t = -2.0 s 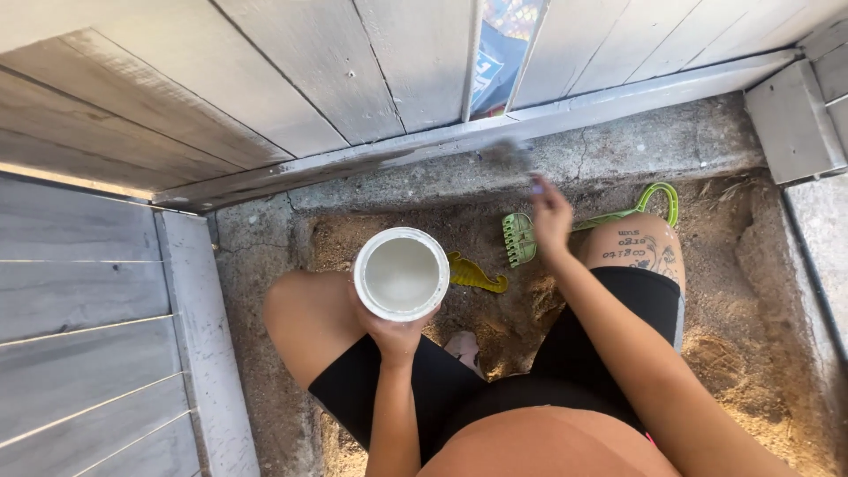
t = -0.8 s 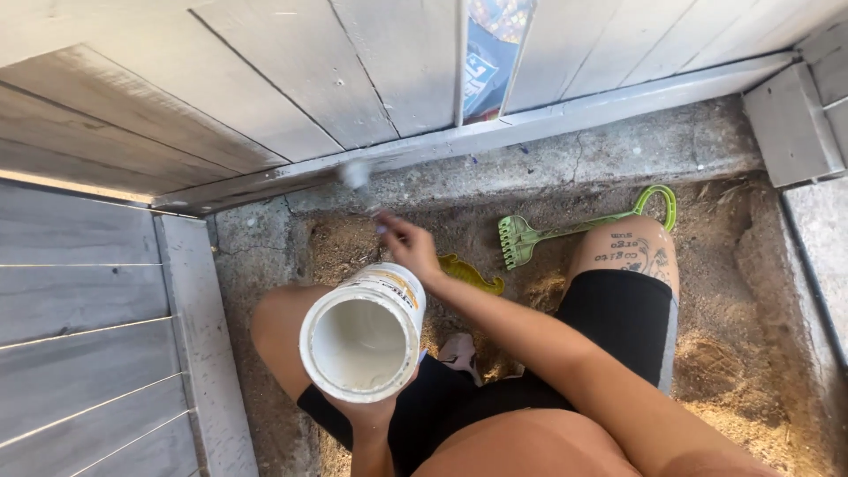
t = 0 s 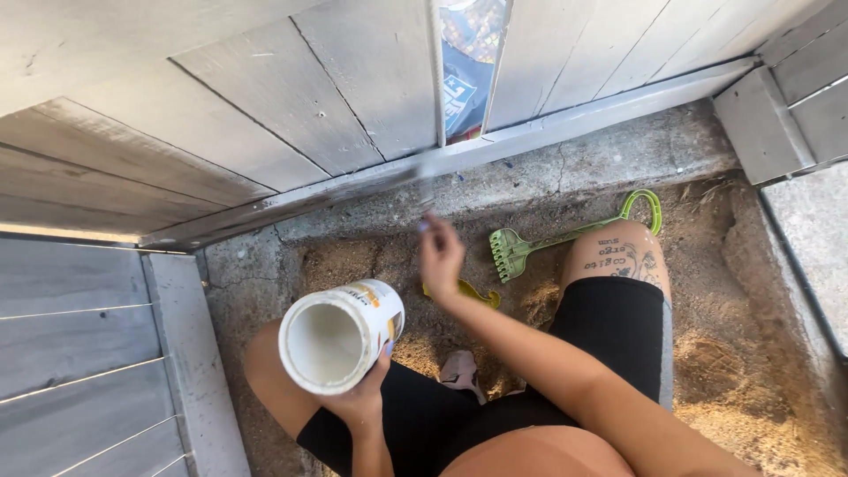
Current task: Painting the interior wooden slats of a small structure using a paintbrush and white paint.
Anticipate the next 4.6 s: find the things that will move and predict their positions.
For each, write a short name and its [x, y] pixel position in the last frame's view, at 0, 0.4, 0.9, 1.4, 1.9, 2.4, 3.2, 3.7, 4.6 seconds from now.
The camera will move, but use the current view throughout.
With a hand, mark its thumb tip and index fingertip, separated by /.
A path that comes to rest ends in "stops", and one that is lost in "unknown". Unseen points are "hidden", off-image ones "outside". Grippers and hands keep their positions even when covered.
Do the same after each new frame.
white paint can: [339, 337] [338, 330] [332, 329] [342, 326] [332, 335] [331, 367] [337, 346] [362, 265] [385, 247]
paintbrush with red and orange handle: [427, 199] [430, 211] [366, 234] [430, 214] [497, 194] [315, 224] [321, 221] [688, 159] [469, 234]
left hand: [383, 349]/[316, 336] [381, 346]/[318, 332] [380, 333]/[309, 332] [387, 337]/[315, 332] [381, 345]/[309, 341] [377, 377]/[297, 373] [390, 366]/[313, 355] [402, 283]/[324, 258] [415, 268]/[339, 238]
right hand: [428, 224]/[427, 212] [448, 229]/[441, 214] [383, 249]/[382, 236] [428, 236]/[431, 226] [478, 218]/[482, 204] [337, 250]/[329, 234] [349, 244]/[341, 228] [665, 179]/[674, 158] [522, 269]/[493, 234]

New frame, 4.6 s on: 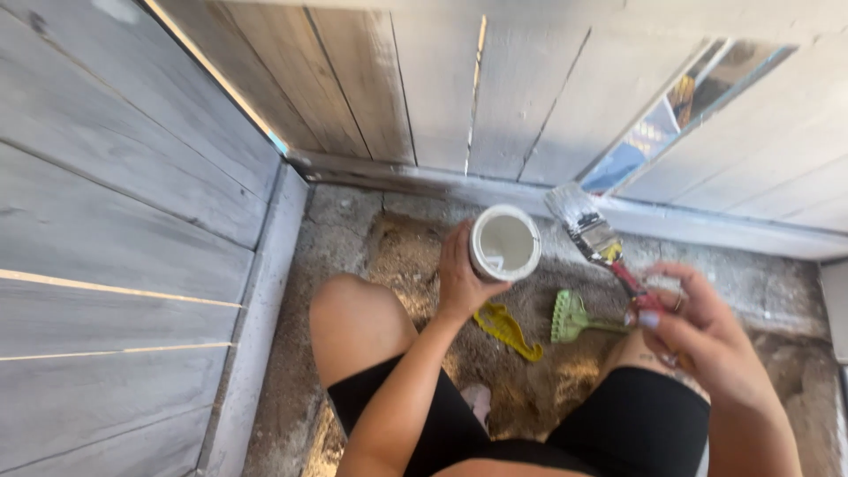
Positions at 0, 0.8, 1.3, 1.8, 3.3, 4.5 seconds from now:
white paint can: [504, 245] [509, 250] [513, 251] [526, 263] [519, 261] [471, 236]
paintbrush with red and orange handle: [615, 265] [544, 264] [621, 276] [582, 278] [577, 271] [564, 264]
left hand: [516, 276]/[474, 218] [505, 257]/[477, 226] [529, 282]/[482, 224] [541, 295]/[501, 233] [533, 290]/[495, 231] [495, 263]/[437, 220]
right hand: [653, 317]/[638, 275] [631, 232]/[623, 226] [671, 281]/[662, 272] [600, 277]/[592, 268] [600, 262]/[582, 261] [613, 273]/[602, 263]

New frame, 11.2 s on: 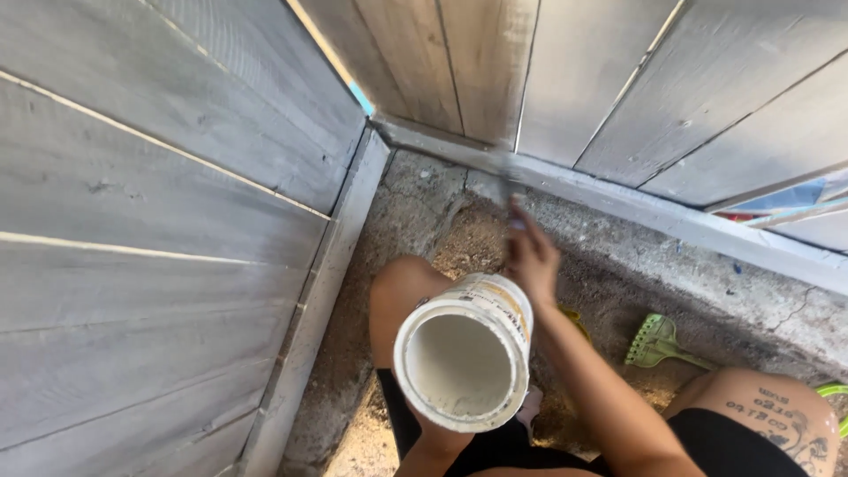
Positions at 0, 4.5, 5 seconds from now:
paintbrush with red and orange handle: [510, 192] [505, 182] [394, 131]
right hand: [515, 230]/[512, 206] [542, 209]/[527, 179] [433, 137]/[430, 137]

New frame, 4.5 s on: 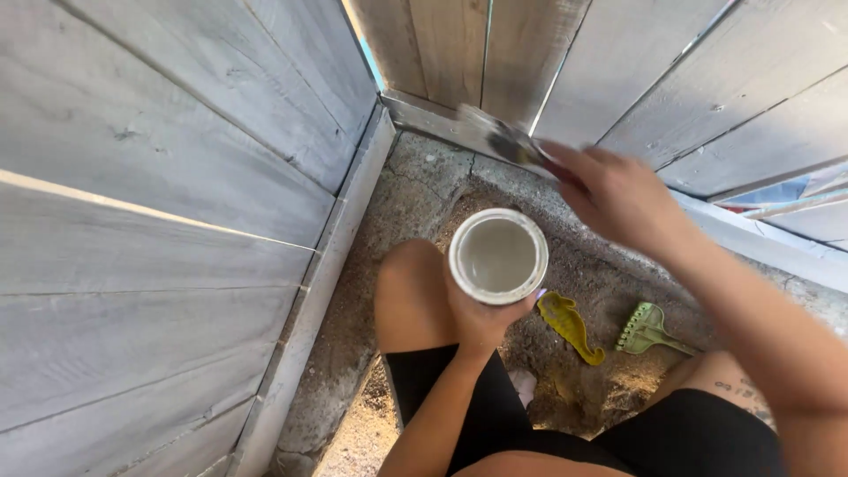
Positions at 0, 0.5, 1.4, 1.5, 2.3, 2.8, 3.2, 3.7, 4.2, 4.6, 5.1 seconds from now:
white paint can: [498, 257] [498, 258] [500, 259] [498, 260] [550, 250] [548, 263] [536, 238] [506, 228] [505, 224] stops
paintbrush with red and orange handle: [525, 151] [411, 95] [547, 146] [431, 84] [624, 248] [600, 243] [585, 240] [561, 166] [525, 139] [472, 116] [410, 89]
left hand: [537, 297]/[468, 247] [527, 295]/[471, 243] [535, 295]/[468, 242] [534, 297]/[470, 243] [561, 286]/[509, 229] [575, 290]/[534, 233] [555, 274]/[499, 221] [534, 257]/[466, 216] [529, 257]/[459, 213] stops
right hand: [559, 180]/[546, 149] [450, 104]/[446, 105] [470, 100]/[467, 79] [480, 98]/[478, 86] [727, 284]/[667, 234] [583, 255]/[585, 260] [638, 240]/[623, 244] [602, 174]/[577, 162] [555, 133]/[570, 139] [451, 84]/[454, 84] [443, 75]/[456, 70]

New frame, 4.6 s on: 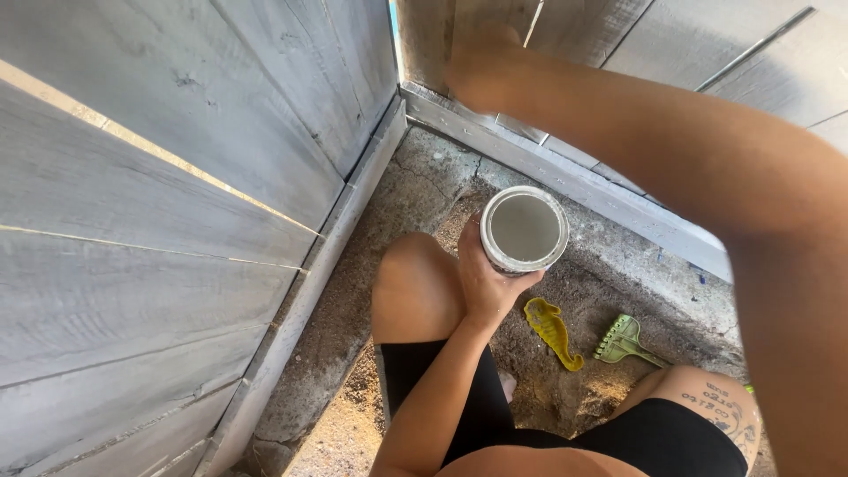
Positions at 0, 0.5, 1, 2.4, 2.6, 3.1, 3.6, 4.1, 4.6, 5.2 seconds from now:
white paint can: [523, 231] [523, 230] [528, 230] [533, 236] [533, 237] [535, 238] [539, 244] stops
paintbrush with red and orange handle: [508, 122] [449, 86] [404, 67] hidden [441, 92] hidden hidden hidden hidden hidden
left hand: [541, 265]/[483, 214] [542, 265]/[482, 216] [544, 264]/[486, 215] [548, 272]/[496, 216] [546, 273]/[498, 217] [549, 277]/[502, 217] [550, 277]/[503, 219] stops
right hand: [490, 88]/[492, 88] [484, 78]/[497, 75] [438, 53]/[433, 59] [461, 92]/[469, 99] [478, 89]/[483, 93] [493, 103]/[501, 108] [496, 109]/[503, 117] [494, 122]/[500, 127] [506, 121]/[510, 130] [482, 128]/[484, 135]

